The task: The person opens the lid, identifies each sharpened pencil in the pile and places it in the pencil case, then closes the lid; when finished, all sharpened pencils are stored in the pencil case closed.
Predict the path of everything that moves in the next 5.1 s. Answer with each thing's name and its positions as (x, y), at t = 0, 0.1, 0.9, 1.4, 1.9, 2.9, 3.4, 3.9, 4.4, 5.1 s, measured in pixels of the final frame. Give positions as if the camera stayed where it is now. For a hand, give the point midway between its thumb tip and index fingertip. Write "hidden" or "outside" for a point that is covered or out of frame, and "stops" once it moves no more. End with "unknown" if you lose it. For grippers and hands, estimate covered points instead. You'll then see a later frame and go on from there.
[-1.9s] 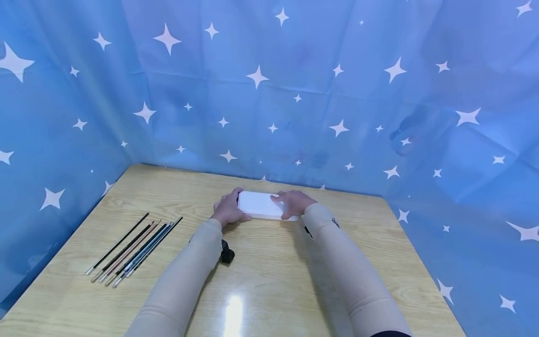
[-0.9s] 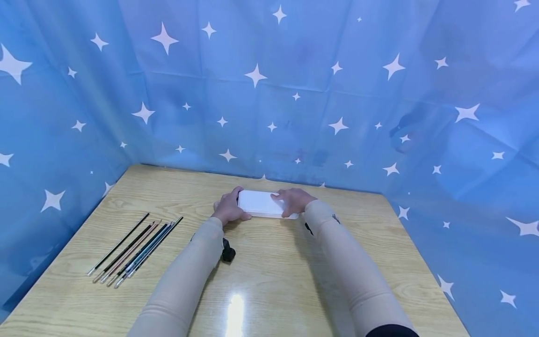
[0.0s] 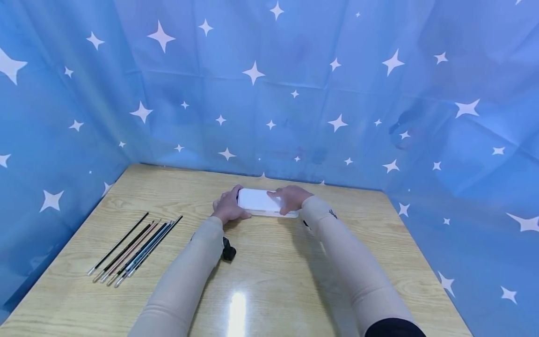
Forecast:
white pencil case: (264, 203) (266, 203) (268, 203) (269, 203) (270, 199) (270, 194) stops
right hand: (279, 204) (280, 203) (283, 201) (291, 188) (297, 180) (304, 183) (304, 189) (302, 196) stops

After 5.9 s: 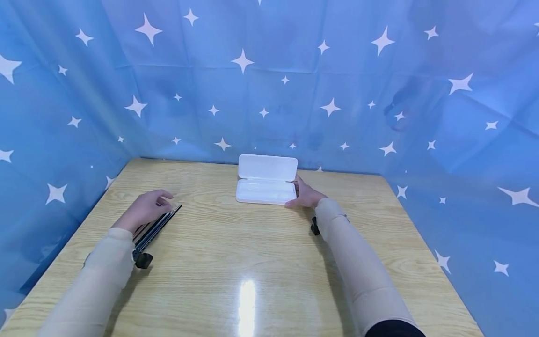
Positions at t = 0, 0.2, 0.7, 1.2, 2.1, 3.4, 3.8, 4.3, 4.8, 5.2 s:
black pencil: (129, 237) (129, 237) (129, 237) (129, 237) (130, 237) (132, 228) (138, 225) (150, 222) (160, 214) (166, 209)
left hand: (178, 202) (168, 203) (145, 208) (149, 219) (152, 225) (151, 211) (159, 207) (169, 203) (177, 195) (184, 189)

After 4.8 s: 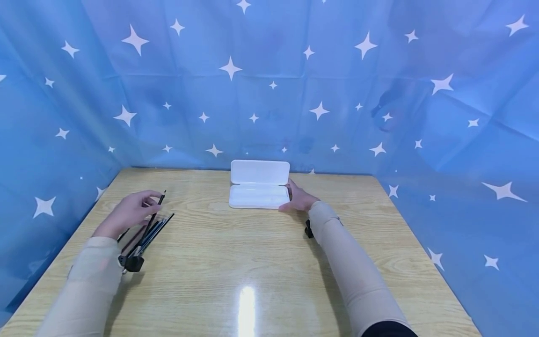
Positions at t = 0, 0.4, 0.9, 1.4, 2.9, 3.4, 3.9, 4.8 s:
black pencil: (151, 222) (157, 217) (165, 212) (175, 203) (201, 187) (211, 185) (216, 185) (228, 176)
left hand: (168, 202) (175, 196) (181, 191) (189, 184) (211, 169) (222, 170) (229, 168) (240, 163)

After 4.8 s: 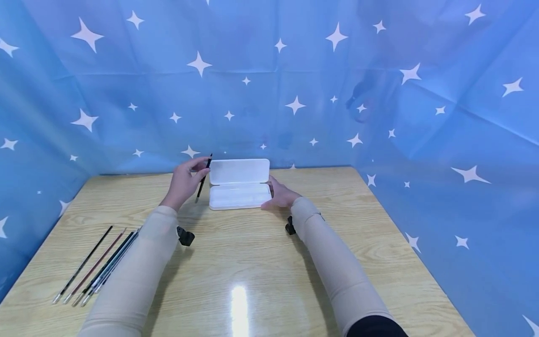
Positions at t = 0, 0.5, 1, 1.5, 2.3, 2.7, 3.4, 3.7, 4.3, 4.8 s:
black pencil: (204, 178) (211, 174) (215, 174) (220, 177) (235, 179) (240, 186) hidden hidden hidden hidden
left hand: (216, 163) (223, 160) (227, 159) (232, 165) (244, 180) (246, 188) (242, 190) (232, 189) (210, 189) (179, 198)

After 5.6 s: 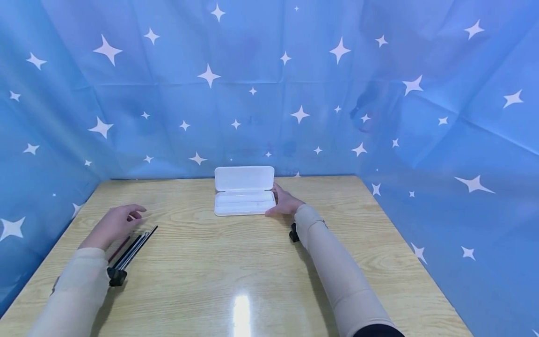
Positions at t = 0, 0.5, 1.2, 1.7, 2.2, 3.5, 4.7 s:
red pencil: (108, 260) (108, 260) (108, 260) (108, 260) (108, 260) (104, 257) (112, 247)
left hand: (150, 216) (135, 227) (126, 244) (122, 250) (125, 250) (125, 245) (134, 232)

